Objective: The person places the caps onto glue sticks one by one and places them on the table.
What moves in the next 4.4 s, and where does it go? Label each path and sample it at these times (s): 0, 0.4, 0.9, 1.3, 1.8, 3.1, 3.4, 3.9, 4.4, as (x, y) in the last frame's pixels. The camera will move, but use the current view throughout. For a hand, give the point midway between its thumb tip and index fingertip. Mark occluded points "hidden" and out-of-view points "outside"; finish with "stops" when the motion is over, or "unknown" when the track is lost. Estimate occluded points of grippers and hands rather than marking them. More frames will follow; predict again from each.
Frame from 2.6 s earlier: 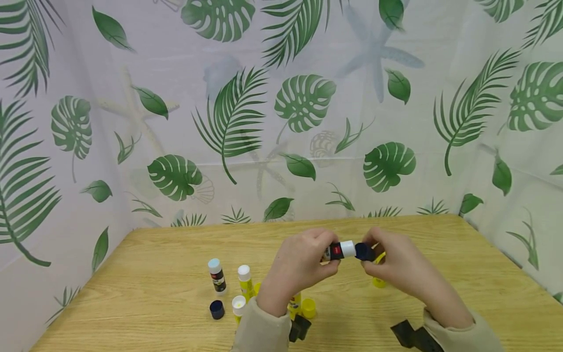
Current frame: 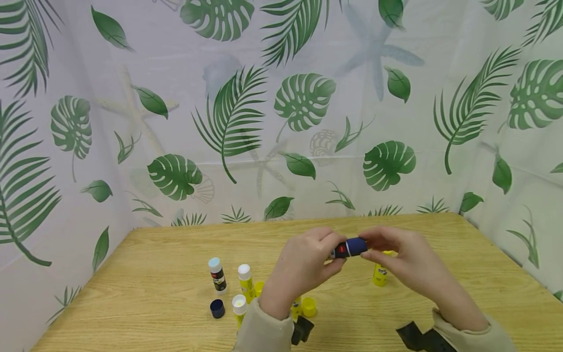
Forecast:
dark navy glue stick: (338, 251) (339, 250) (341, 250) (336, 249) (333, 246) (356, 259) (355, 263) (356, 271) (356, 271)
navy glue stick cap: (356, 246) (356, 244) (357, 244) (352, 242) (342, 234) (361, 242) (359, 247) (358, 252) (358, 253)
left hand: (349, 245) (349, 244) (351, 243) (345, 242) (345, 239) (337, 249) stops
right hand: (361, 241) (362, 238) (363, 237) (356, 237) (342, 231) (359, 238) (357, 243) (357, 248) (358, 248)

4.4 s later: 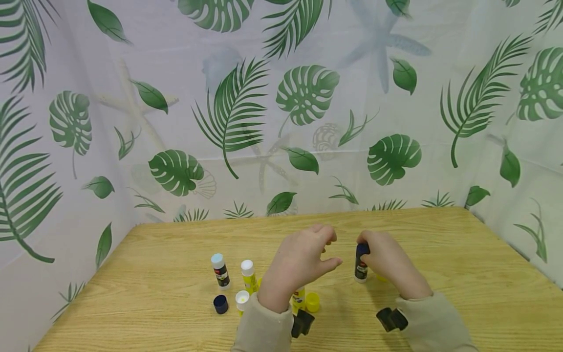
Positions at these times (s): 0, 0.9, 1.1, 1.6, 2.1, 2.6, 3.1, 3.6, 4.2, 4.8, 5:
left hand: (342, 247) (343, 249) (342, 248) (339, 250) (333, 255) (318, 260) (314, 265) (313, 269) (315, 276) (310, 279) (308, 279)

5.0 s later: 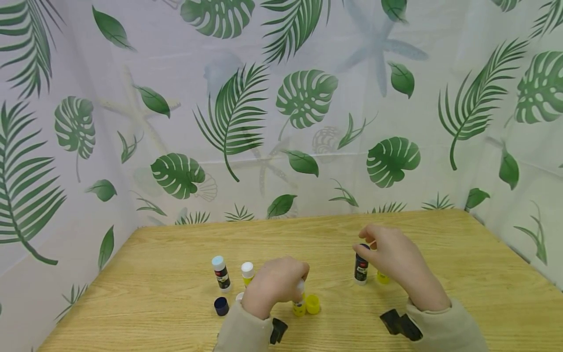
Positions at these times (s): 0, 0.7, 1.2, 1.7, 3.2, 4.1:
yellow glue stick: (299, 298) (299, 279) (302, 270) (304, 257) stops
left hand: (308, 281) (308, 266) (312, 262) (314, 248) (317, 243) (318, 244)
right hand: (358, 239) (358, 239) (357, 240) (354, 241) (324, 274) (319, 290)

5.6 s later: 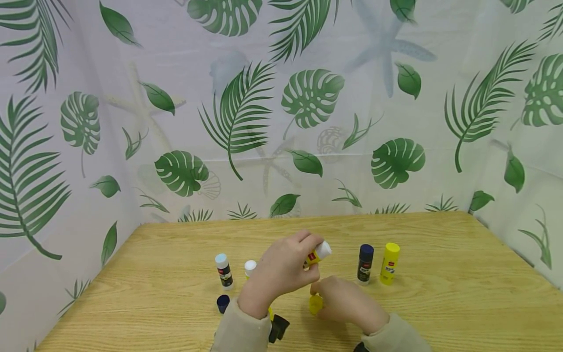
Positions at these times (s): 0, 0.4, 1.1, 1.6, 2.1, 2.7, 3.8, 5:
yellow glue stick cap: (316, 304) (317, 309) (317, 310) (317, 307) (325, 292) (342, 268) (342, 257) (340, 256)
right hand: (321, 296) (323, 301) (322, 301) (322, 298) (330, 286) (344, 264) (343, 253) (340, 252)

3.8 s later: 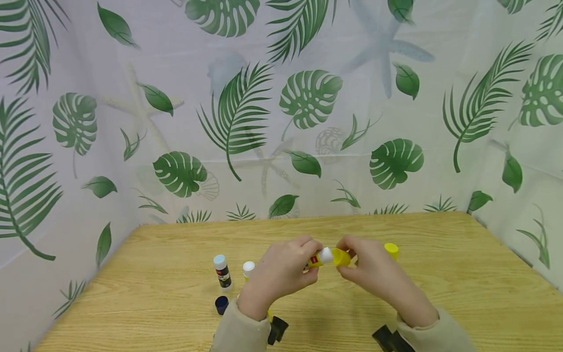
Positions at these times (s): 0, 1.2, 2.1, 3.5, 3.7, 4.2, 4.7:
yellow glue stick cap: (340, 257) (338, 257) (336, 258) (330, 254) stops

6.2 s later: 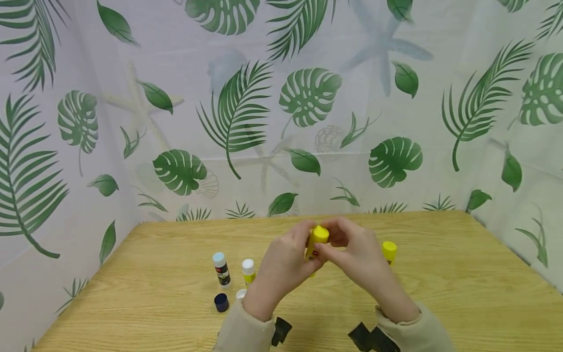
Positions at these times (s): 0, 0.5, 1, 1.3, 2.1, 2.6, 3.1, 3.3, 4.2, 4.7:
yellow glue stick: (313, 253) (319, 255) (329, 254) (329, 256) (331, 264) (333, 267) stops
yellow glue stick cap: (320, 235) (324, 235) (333, 234) (333, 238) (333, 247) (334, 248) stops
left hand: (326, 235) (326, 240) (322, 244) (322, 245) (322, 245) (323, 248) stops
right hand: (323, 233) (328, 233) (336, 232) (336, 234) (336, 243) stops

